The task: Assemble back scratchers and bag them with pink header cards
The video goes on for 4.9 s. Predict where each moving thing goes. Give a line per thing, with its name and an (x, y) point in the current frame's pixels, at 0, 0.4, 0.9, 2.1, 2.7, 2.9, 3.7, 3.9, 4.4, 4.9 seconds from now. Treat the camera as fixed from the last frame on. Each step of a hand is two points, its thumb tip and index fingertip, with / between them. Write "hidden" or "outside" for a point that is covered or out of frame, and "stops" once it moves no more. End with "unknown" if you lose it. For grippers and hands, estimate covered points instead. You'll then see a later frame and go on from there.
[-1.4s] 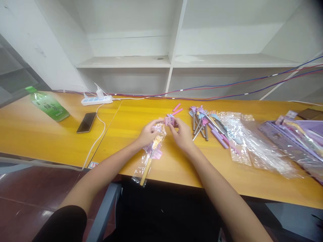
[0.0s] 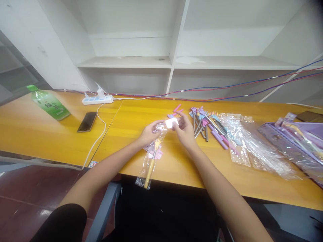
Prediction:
yellow back scratcher in clear bag: (152, 161) (152, 160) (153, 160) (153, 160) (153, 160) (154, 162) (149, 153) (149, 153) (148, 154) (149, 155)
pink header card: (171, 123) (170, 121) (168, 121) (164, 126) (162, 127) (162, 131) (164, 128) (163, 127) (162, 127) (164, 128)
left hand: (163, 134)/(165, 121) (163, 133)/(166, 121) (157, 125)/(163, 121) (156, 124)/(164, 123) (162, 131)/(164, 121) (165, 135)/(165, 119) (164, 130)/(164, 125) (164, 130)/(164, 126) (163, 126)/(159, 129) (163, 128)/(161, 130)
right hand: (172, 122)/(173, 115) (171, 121)/(174, 123) (170, 123)/(173, 123) (169, 125)/(169, 125) (167, 127)/(167, 119) (166, 126)/(166, 125) (169, 127)/(164, 126) (169, 128)/(163, 128) (164, 128)/(165, 127) (162, 128)/(165, 132)

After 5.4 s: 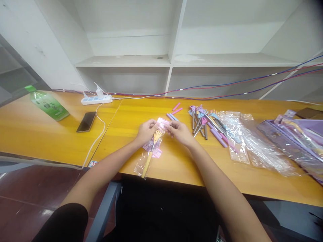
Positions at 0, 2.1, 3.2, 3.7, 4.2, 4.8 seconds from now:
yellow back scratcher in clear bag: (150, 153) hidden (316, 148) stops
pink telescopic back scratcher: (199, 130) (199, 130) hidden (154, 123) (151, 119) (155, 123)
purple handle grip: (171, 118) (171, 118) (171, 118) (171, 118) (158, 120) (172, 118)

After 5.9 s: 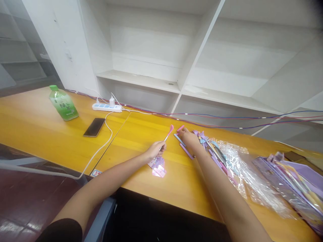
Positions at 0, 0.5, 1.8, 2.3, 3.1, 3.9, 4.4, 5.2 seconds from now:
pink telescopic back scratcher: (166, 138) (166, 135) (199, 143) (201, 143) (196, 141) (191, 139) (187, 144) (186, 145)
pink handle grip: (182, 132) hidden (171, 141) (169, 143) (165, 140) (161, 137) (160, 139) (161, 140)
left hand: (167, 141)/(164, 148) (166, 138)/(163, 146) (172, 145)/(173, 146) (171, 145)/(172, 141) (167, 142)/(170, 139) (164, 139)/(166, 137) (157, 134)/(159, 135) (158, 135)/(161, 137)
right hand: (182, 139)/(179, 133) (184, 140)/(180, 136) (202, 135)/(194, 139) (204, 135)/(197, 139) (202, 136)/(196, 140) (202, 135)/(196, 138) (196, 138)/(194, 144) (194, 140)/(194, 145)

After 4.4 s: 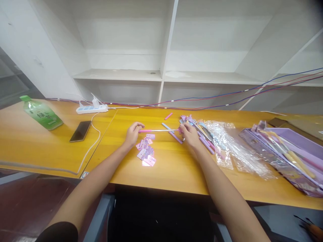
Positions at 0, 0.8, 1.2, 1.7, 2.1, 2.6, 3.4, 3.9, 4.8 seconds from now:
pink telescopic back scratcher: (166, 130) (164, 132) (163, 133) (162, 135) (161, 136) (159, 136) (154, 133) (160, 138) (162, 139)
pink handle grip: (145, 131) (146, 132) (147, 133) (149, 135) (149, 137) (148, 136) (122, 128) (86, 130) (136, 137)
left hand: (141, 127)/(144, 128) (141, 128)/(145, 129) (143, 129)/(147, 130) (146, 132)/(150, 133) (146, 132)/(150, 133) (151, 136)/(149, 139) (137, 132)/(137, 135) (107, 133)/(106, 136) (156, 142)/(154, 142)
right hand: (180, 124)/(179, 130) (177, 126)/(178, 130) (175, 126)/(176, 131) (170, 129)/(170, 133) (167, 131)/(167, 134) (164, 133)/(164, 133) (169, 133)/(170, 137) (222, 144)/(224, 148) (164, 138)/(168, 140)

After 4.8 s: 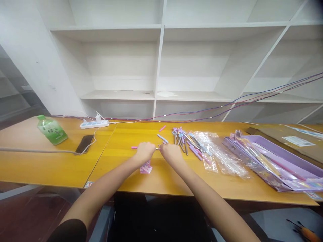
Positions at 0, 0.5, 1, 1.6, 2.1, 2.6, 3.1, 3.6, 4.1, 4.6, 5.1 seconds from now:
pink handle grip: (135, 147) (135, 149) (105, 141) (100, 147) (100, 148) (137, 148) (136, 150) (112, 147) (98, 149) (98, 152) (122, 145)
left hand: (153, 151)/(151, 152) (153, 152)/(152, 153) (123, 146)/(124, 149) (113, 149)/(114, 152) (114, 149)/(115, 152) (152, 152)/(153, 153) (148, 153)/(149, 155) (127, 150)/(128, 153) (112, 150)/(114, 152) (112, 152)/(114, 155) (137, 149)/(137, 151)

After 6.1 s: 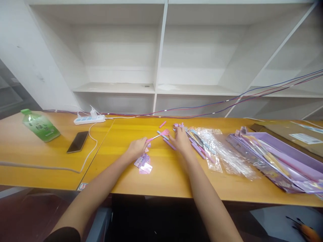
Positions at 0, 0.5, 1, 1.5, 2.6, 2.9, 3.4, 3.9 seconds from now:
pink telescopic back scratcher: (155, 137) (162, 141) (146, 132) (140, 130) (168, 133) (151, 142) (154, 140) (154, 140)
pink handle grip: (145, 143) (151, 146) hidden hidden (167, 148) hidden hidden hidden
clear plastic bag: (213, 160) (210, 149) (178, 141) (143, 133) (131, 133) (131, 133) (130, 134) (132, 136)
left hand: (150, 143)/(147, 145) (153, 146)/(151, 148) (149, 140)/(153, 140) (144, 135)/(148, 136) (130, 129)/(133, 127) (133, 130)/(134, 127) (133, 130)/(136, 132) (141, 133)/(143, 135)
right hand: (171, 135)/(174, 131) (211, 159)/(219, 159) unknown

